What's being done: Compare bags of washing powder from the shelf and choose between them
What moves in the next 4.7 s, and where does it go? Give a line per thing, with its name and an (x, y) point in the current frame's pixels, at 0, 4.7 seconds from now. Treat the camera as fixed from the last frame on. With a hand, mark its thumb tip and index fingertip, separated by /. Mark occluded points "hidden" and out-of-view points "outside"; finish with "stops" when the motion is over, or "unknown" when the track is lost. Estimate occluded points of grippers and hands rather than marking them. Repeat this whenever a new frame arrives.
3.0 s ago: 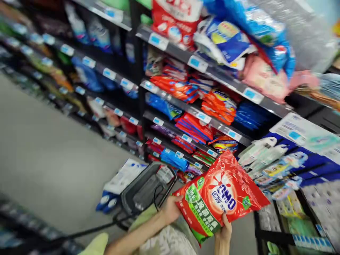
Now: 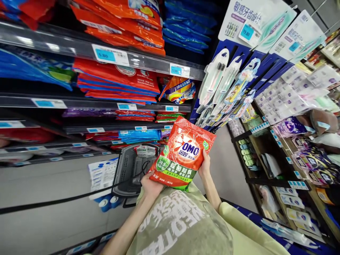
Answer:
right hand: (204, 148)/(200, 147) (187, 157)/(189, 156)

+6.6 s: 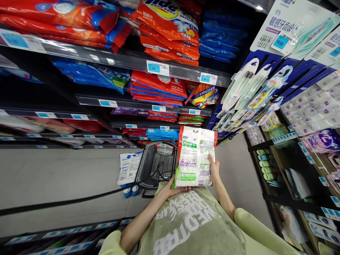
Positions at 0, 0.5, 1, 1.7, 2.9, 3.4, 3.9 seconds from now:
red OMO washing powder bag: (195, 157) (194, 157) (193, 160) (189, 162) stops
left hand: (181, 171)/(191, 176) (184, 172)/(191, 177) (171, 159)/(180, 157) (173, 175)/(180, 164) (173, 173)/(178, 162) (173, 170)/(178, 162) (174, 169)/(178, 162)
right hand: (209, 154)/(207, 160) (213, 156)/(211, 166) (208, 161)/(213, 172) (208, 159)/(208, 155) (206, 147)/(204, 154) (209, 146)/(208, 157) (209, 146)/(208, 157)

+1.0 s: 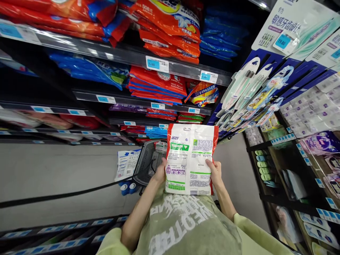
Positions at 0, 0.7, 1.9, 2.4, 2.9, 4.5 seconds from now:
left hand: (169, 157)/(178, 156) (170, 173)/(177, 162) (170, 171)/(175, 161) (170, 169)/(175, 161) (172, 168)/(176, 161) (170, 159)/(175, 157)
right hand: (206, 160)/(211, 171) (206, 158)/(206, 154) (204, 147)/(202, 153) (207, 146)/(205, 156) (207, 145)/(206, 156) (206, 144)/(198, 147)

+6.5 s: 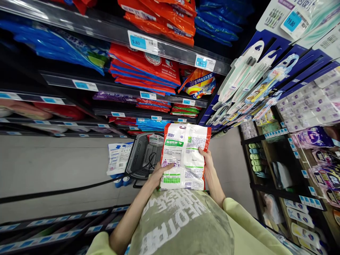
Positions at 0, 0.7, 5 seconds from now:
red OMO washing powder bag: (185, 157) (182, 154) (192, 139)
right hand: (198, 148)/(198, 146) (200, 144)/(196, 143) (209, 133)/(214, 128)

